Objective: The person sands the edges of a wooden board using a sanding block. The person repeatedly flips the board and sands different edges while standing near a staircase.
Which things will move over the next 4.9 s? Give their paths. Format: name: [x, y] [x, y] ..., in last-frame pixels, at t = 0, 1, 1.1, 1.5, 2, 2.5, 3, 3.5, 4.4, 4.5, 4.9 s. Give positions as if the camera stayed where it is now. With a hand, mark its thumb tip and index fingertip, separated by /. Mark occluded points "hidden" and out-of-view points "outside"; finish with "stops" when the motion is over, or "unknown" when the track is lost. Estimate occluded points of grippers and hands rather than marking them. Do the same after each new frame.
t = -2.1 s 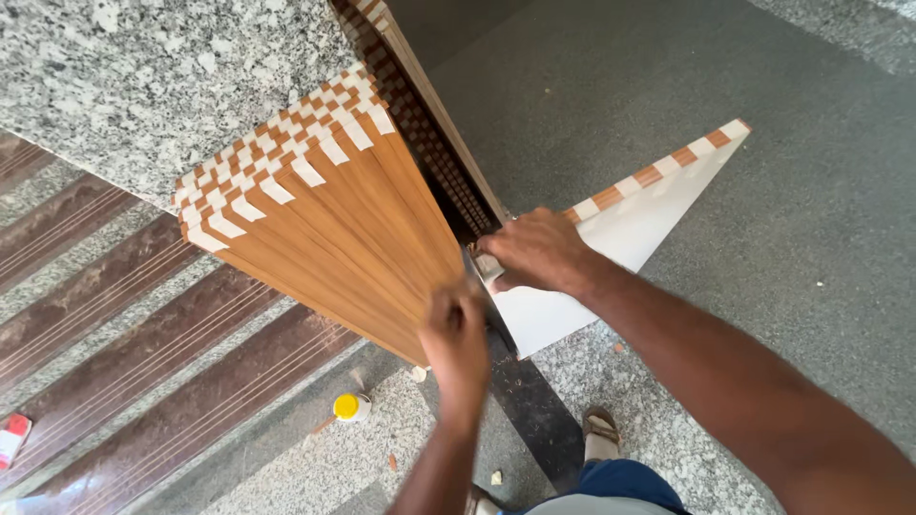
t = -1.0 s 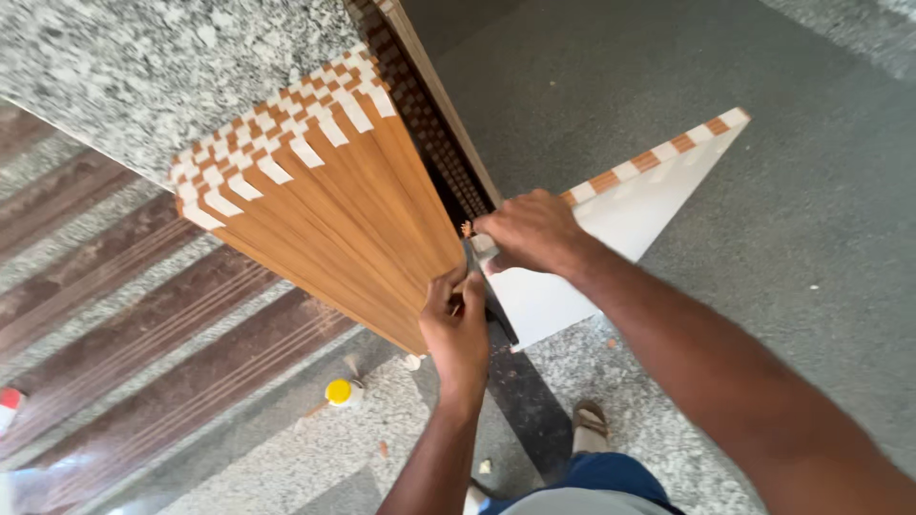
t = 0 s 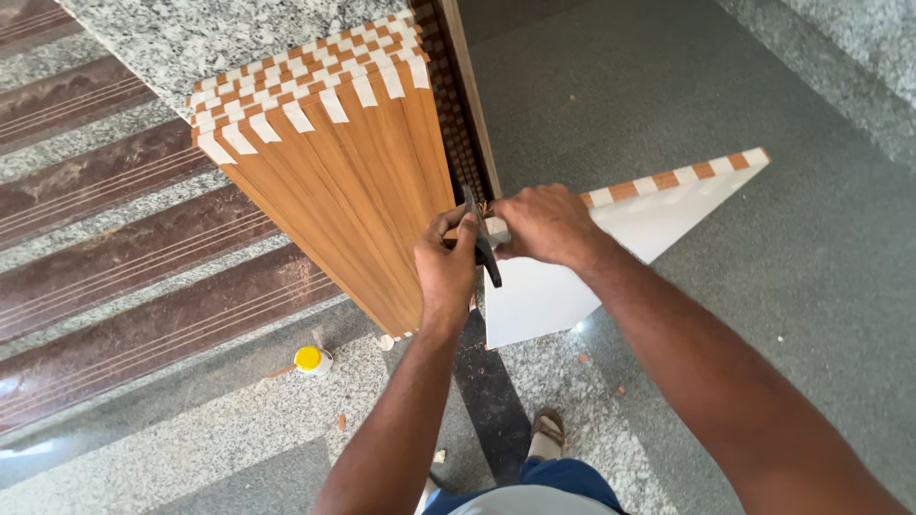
black and red sanding block (hand plane): [479, 239] [482, 246] [491, 260] [493, 240] [486, 269] [486, 244] [492, 233] [496, 250] [457, 307] [462, 312] [465, 326]
left hand: [470, 216]/[469, 209] [473, 225]/[469, 218] [478, 230]/[475, 227] [476, 227]/[473, 218] [478, 251]/[476, 240] [475, 224]/[472, 215] [480, 222]/[478, 216] [493, 230]/[487, 220] [445, 285]/[454, 285] [447, 291]/[455, 289] [451, 300]/[456, 299]
right hand: [501, 258]/[511, 224] [505, 262]/[504, 233] [508, 257]/[498, 223] [509, 260]/[507, 230] [500, 258]/[511, 232] [502, 257]/[504, 225] [509, 252]/[508, 221] [512, 247]/[514, 221] [496, 220]/[507, 220] [494, 214]/[502, 217] [503, 166]/[504, 151]

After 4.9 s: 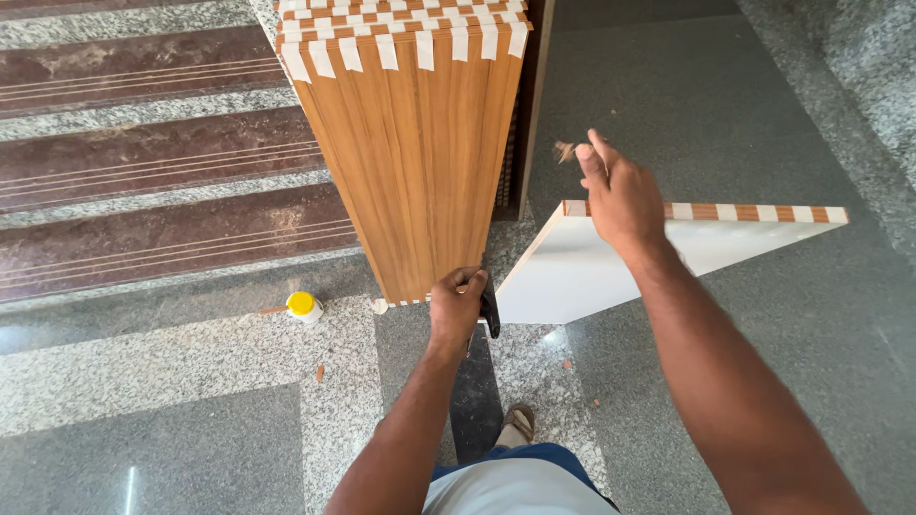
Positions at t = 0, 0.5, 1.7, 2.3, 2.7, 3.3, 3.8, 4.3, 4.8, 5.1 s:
wood-grain board with white back and taped edges: [641, 260] [637, 255] [647, 252] [667, 246] [666, 241] [660, 245] [655, 223] [653, 239] [707, 254] [741, 262]
black and red sanding block (hand plane): [488, 302] [488, 305] [543, 214] [536, 213] [537, 207] [498, 285] [491, 300] [514, 304] [573, 314] [649, 319]
left hand: [483, 273]/[486, 274] [483, 278]/[486, 277] [538, 196]/[541, 182] [529, 197]/[529, 190] [531, 186]/[531, 181] [490, 262]/[490, 258] [485, 277]/[485, 272] [511, 284]/[513, 278] [583, 298]/[578, 293] [671, 312]/[660, 291]
right hand: [585, 152]/[585, 140] [555, 199]/[563, 203] [554, 238]/[573, 201] [548, 240]/[566, 208] [550, 239]/[567, 210] [561, 196]/[567, 205] [672, 130]/[641, 179] [703, 182]/[742, 133] [785, 250]/[791, 210] [824, 275]/[830, 238]

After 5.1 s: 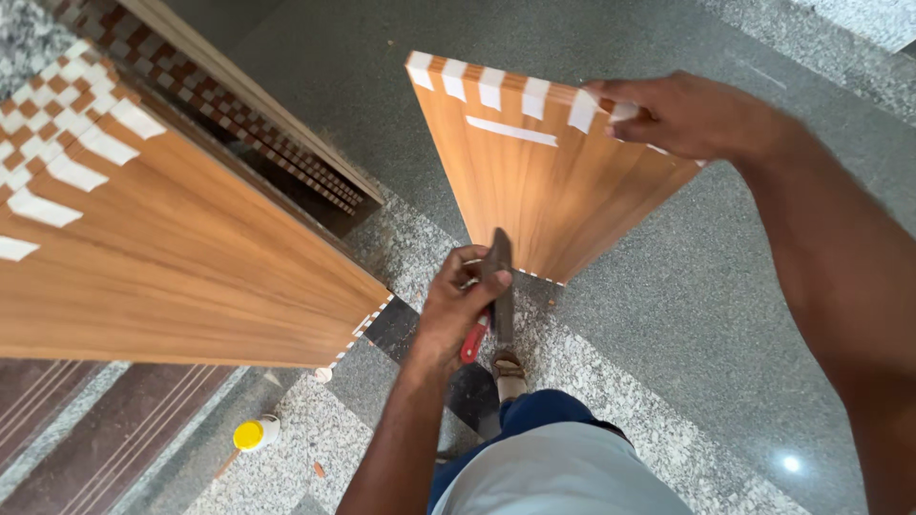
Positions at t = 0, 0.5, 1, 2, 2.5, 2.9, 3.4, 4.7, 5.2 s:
wood-grain board with white back and taped edges: [541, 169] [546, 182] [545, 197] [497, 200] [512, 195] [534, 188] [519, 188] [485, 179] [484, 173]
black and red sanding block (hand plane): [495, 293] [543, 236] [626, 147] [786, 218] [645, 264] [622, 280] [654, 237] [668, 214] [672, 210]
left hand: [505, 277]/[491, 254] [537, 209]/[542, 196] [652, 127]/[635, 101] [655, 217]/[624, 183] [637, 176]/[620, 171] [643, 174]/[630, 168] [637, 146]/[615, 148] [666, 157]/[631, 174] [668, 166]/[631, 181]
right hand: [610, 133]/[595, 87] [613, 163]/[605, 123] [653, 152]/[655, 103] [849, 210]/[790, 177] [674, 243]/[642, 229] [638, 262]/[621, 258] [681, 214]/[642, 215] [695, 187]/[670, 205] [699, 181]/[672, 196]

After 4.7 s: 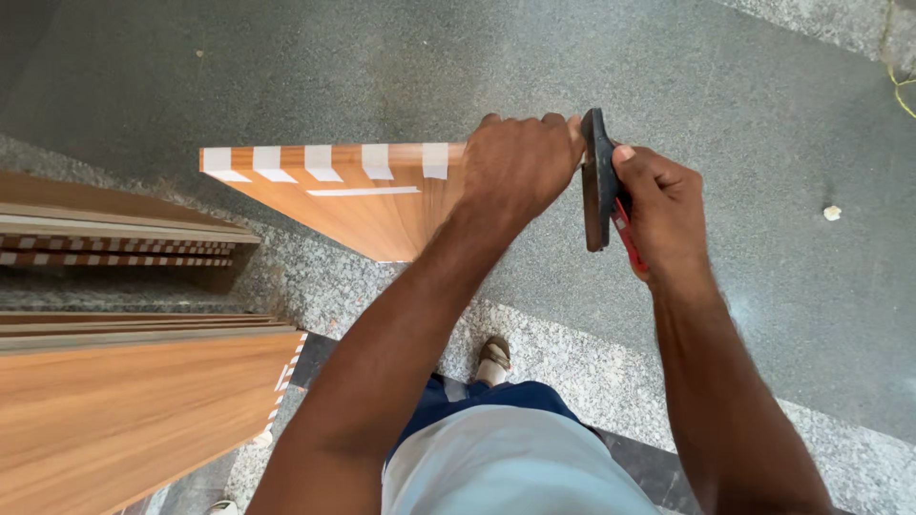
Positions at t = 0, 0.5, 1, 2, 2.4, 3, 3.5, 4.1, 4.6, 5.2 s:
wood-grain board with white back and taped edges: [394, 197] [390, 190] [392, 195] [387, 201] [395, 194] [397, 187] [481, 172] [472, 191] [421, 231] [507, 317]
black and red sanding block (hand plane): [604, 183] [607, 176] [604, 181] [636, 179] [643, 155] [524, 26] outside outside outside outside
left hand: [584, 119]/[551, 145] [588, 127]/[554, 152] [585, 124]/[555, 159] [585, 152]/[560, 138] [593, 122]/[564, 133] [528, 11]/[541, 16] outside outside [286, 401]/[301, 399] [295, 478]/[308, 427]
right hand: [625, 146]/[603, 172] [626, 137]/[602, 160] [621, 148]/[602, 175] [659, 147]/[639, 143] [680, 117]/[654, 110] outside [521, 118]/[517, 50] [436, 126]/[461, 51] [449, 228]/[480, 173] [460, 200]/[452, 133]

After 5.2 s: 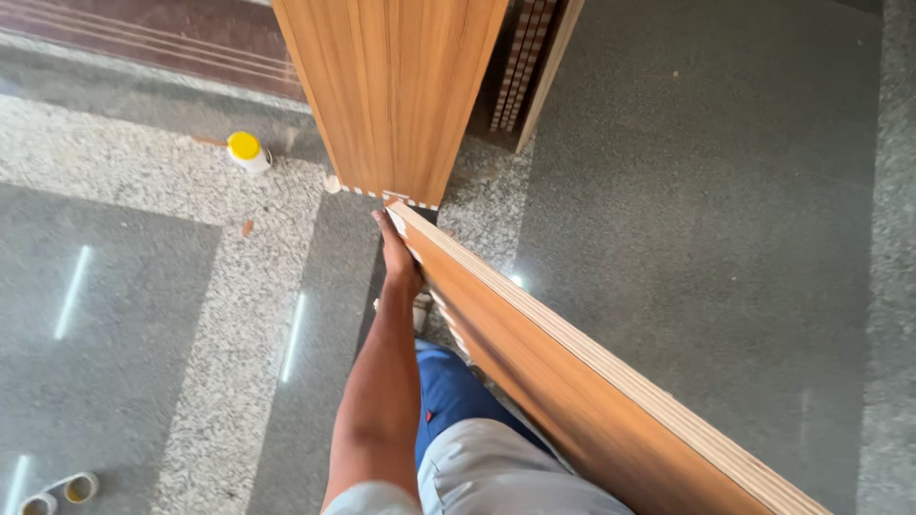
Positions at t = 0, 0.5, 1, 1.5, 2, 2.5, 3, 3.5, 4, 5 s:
wood-grain board with white back and taped edges: [594, 408] [708, 386] [605, 278] [499, 168] [486, 232] [493, 227] [495, 219] [462, 190] [420, 147] [447, 135]
left hand: [381, 216]/[414, 214] outside unknown
right hand: [744, 367]/[807, 349] [814, 441]/[889, 394] outside [633, 232]/[652, 201] [642, 226]/[655, 190] [618, 239]/[635, 208] [844, 222]/[793, 179] [424, 162]/[470, 84] [438, 171]/[453, 76] [534, 86]/[587, 76]

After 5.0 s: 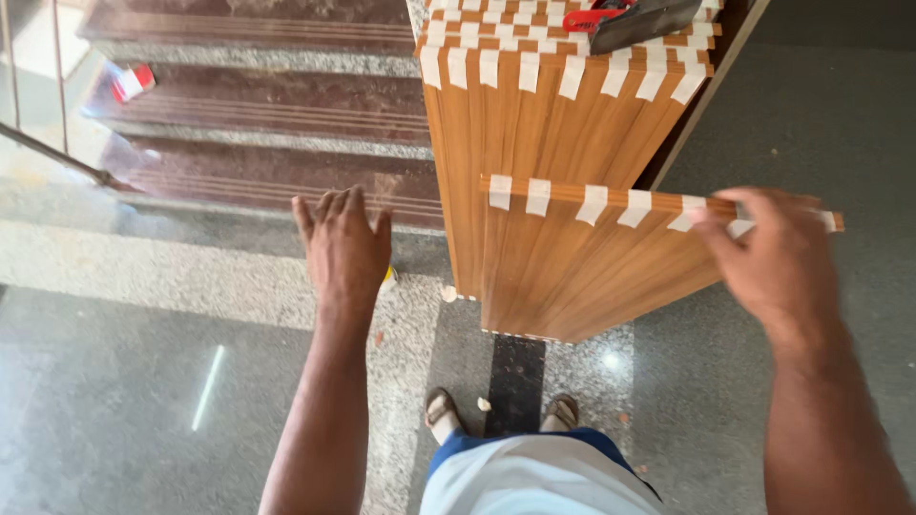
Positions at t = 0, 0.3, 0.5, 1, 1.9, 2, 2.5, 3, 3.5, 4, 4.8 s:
wood-grain board with white back and taped edges: [594, 257] [602, 265] [616, 264] [605, 269] [636, 290] [639, 293] [631, 288] [626, 289] [634, 284] [623, 289] [637, 293]
black and red sanding block (hand plane): [637, 20] [637, 20] [628, 28] [416, 135] [480, 251] [473, 257] [478, 281] [478, 314] [487, 289] [486, 254] [488, 236]
left hand: [400, 207]/[371, 183] [568, 94]/[555, 52] [624, 47]/outside [414, 102]/[431, 85] [465, 248]/[471, 225] [459, 248]/[470, 229] [471, 263]/[476, 252] [467, 263]/[476, 258] [474, 259]/[482, 252] [469, 249]/[476, 246] [478, 240]/[484, 237]
right hand: [678, 218]/[714, 200] [491, 237]/[524, 197] [482, 232]/[513, 201] [486, 247]/[520, 219] [502, 279]/[520, 240] [500, 280]/[520, 238] [504, 272]/[527, 248] [498, 281]/[525, 259] [504, 272]/[528, 250] [499, 280]/[522, 256] [503, 281]/[527, 252]

